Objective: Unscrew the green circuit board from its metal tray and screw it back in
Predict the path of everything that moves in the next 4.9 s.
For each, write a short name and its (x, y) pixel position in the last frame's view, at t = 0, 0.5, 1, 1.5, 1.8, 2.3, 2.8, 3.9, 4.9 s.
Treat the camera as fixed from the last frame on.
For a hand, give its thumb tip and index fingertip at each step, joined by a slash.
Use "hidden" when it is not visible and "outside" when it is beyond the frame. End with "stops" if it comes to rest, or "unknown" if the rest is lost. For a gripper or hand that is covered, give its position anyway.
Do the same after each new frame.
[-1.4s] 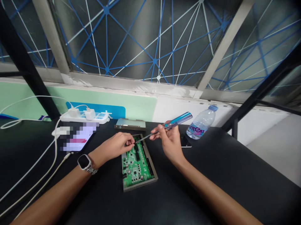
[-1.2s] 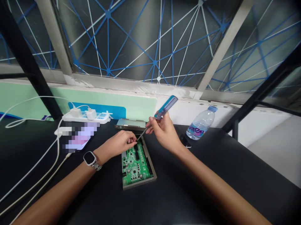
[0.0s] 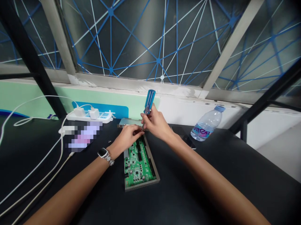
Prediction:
right hand: (142, 115)/(145, 113) (140, 117)/(142, 114) (139, 123)/(138, 121) (141, 121)/(140, 123) (139, 121)/(142, 123) (142, 122)/(140, 122) (141, 122)/(143, 122) (141, 123)/(144, 123) (141, 122)/(142, 125)

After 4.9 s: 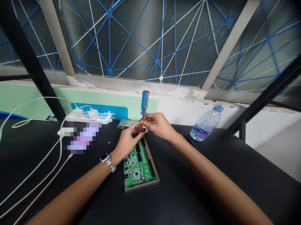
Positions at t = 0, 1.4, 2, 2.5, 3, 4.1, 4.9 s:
blue-handled screwdriver: (144, 111) (144, 111) (144, 111) (145, 111) (144, 111) (144, 112) (181, 125)
metal tray with green circuit board: (140, 164) (140, 164) (140, 164) (140, 164) (140, 164) (140, 164) (147, 172)
left hand: (145, 132)/(144, 130) (143, 131)/(146, 131) (143, 131)/(146, 131) (143, 131)/(146, 131) (134, 135)/(136, 138) (134, 135)/(136, 137) (152, 157)/(150, 150)
right hand: (141, 123)/(141, 125) (143, 115)/(146, 115) (142, 118)/(146, 113) (144, 117)/(144, 116) (143, 117)/(146, 115) (140, 117)/(145, 114) (182, 119)/(180, 122)

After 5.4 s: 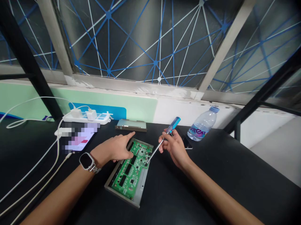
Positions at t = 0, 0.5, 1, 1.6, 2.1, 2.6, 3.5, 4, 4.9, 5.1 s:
blue-handled screwdriver: (167, 134) (165, 136) (164, 136) (169, 136) (169, 136) (170, 137) (169, 136) (149, 103) (129, 110) (130, 110)
metal tray with green circuit board: (130, 170) (134, 163) stops
left hand: (129, 154)/(134, 132) (115, 139)/(117, 138) (104, 141)/(107, 143) (133, 141)/(131, 143) (134, 142)/(131, 144) (133, 142)/(131, 144) (134, 146)/(132, 146) (133, 137)/(132, 139) (126, 136)/(127, 137) (127, 135)/(127, 137)
right hand: (163, 132)/(166, 131) (161, 133)/(165, 134) (161, 134)/(164, 135) (163, 133)/(168, 135) (163, 133)/(167, 136) (164, 132)/(167, 135) (164, 133)/(167, 136) (142, 106)/(143, 107) (126, 115)/(127, 116) (125, 115)/(127, 116)

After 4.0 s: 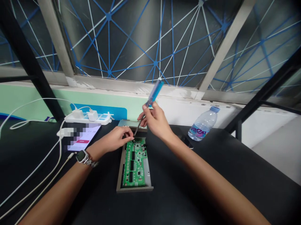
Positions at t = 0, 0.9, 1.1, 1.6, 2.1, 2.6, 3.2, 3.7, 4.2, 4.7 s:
blue-handled screwdriver: (150, 103) (130, 111) (130, 110) (129, 110) (128, 110) (129, 111) (130, 111) (129, 110) (131, 111) (128, 111)
left hand: (134, 137)/(133, 139) (127, 136)/(128, 137) (128, 136)/(128, 137) (132, 131)/(129, 132) (134, 129)/(135, 133) (135, 132)/(136, 131) (135, 130)/(136, 133) (136, 130)/(135, 130) (134, 130)/(132, 130) (133, 129)/(137, 129)
right hand: (142, 106)/(144, 108) (126, 115)/(128, 117) (126, 116)/(127, 116) (125, 116)/(126, 116) (126, 122)/(124, 119) (127, 122)/(125, 121) (125, 121)/(128, 120) (127, 122)/(128, 122) (125, 121)/(131, 120) (126, 122)/(127, 123)

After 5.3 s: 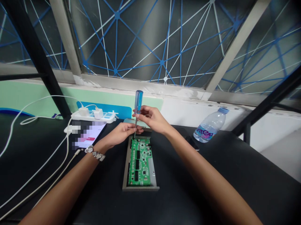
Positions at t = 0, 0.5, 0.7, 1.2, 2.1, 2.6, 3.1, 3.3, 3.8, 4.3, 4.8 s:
blue-handled screwdriver: (137, 110) (139, 110) (137, 110) (139, 110) (138, 110) (138, 110) (138, 110) (138, 110) (141, 104) (137, 114) (136, 116)
left hand: (140, 129)/(144, 129) (140, 128)/(143, 132) (139, 127)/(142, 132) (139, 128)/(143, 131) (132, 141)/(134, 135) (132, 142)/(132, 133) (132, 141)/(132, 132) (137, 135)/(134, 133) (135, 128)/(135, 130) (126, 136)/(123, 136) (125, 136)/(120, 136)
right hand: (135, 115)/(135, 113) (136, 113)/(143, 115) (136, 116)/(138, 110) (137, 113)/(142, 113) (136, 115)/(140, 113) (136, 113)/(140, 113) (135, 113)/(139, 114) (135, 113)/(141, 113) (138, 106)/(143, 107) (131, 116)/(136, 115) (130, 117)/(135, 116)

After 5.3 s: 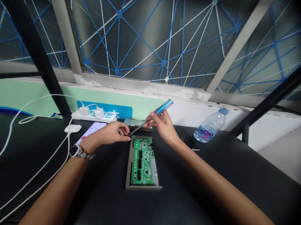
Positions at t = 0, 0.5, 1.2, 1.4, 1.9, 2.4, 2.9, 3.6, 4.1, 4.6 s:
blue-handled screwdriver: (154, 114) (179, 134) (180, 135) (181, 135) (187, 129) (161, 107) (159, 111) (158, 112) (156, 112) (155, 111)
left hand: (131, 139)/(129, 135) (141, 144)/(140, 140) (143, 140)/(142, 142) (142, 141)/(142, 142) (145, 140)/(145, 141) (145, 140)/(149, 134) (141, 137)/(145, 138) (141, 137)/(145, 139) (154, 133)/(152, 131) (154, 130)/(154, 131)
right hand: (150, 112)/(155, 112) (179, 130)/(181, 133) (180, 131)/(181, 133) (181, 131)/(184, 134) (184, 127)/(186, 128) (155, 108)/(159, 107) (153, 112)/(161, 113) (152, 114)/(159, 114) (151, 114)/(156, 114) (148, 119)/(152, 116)

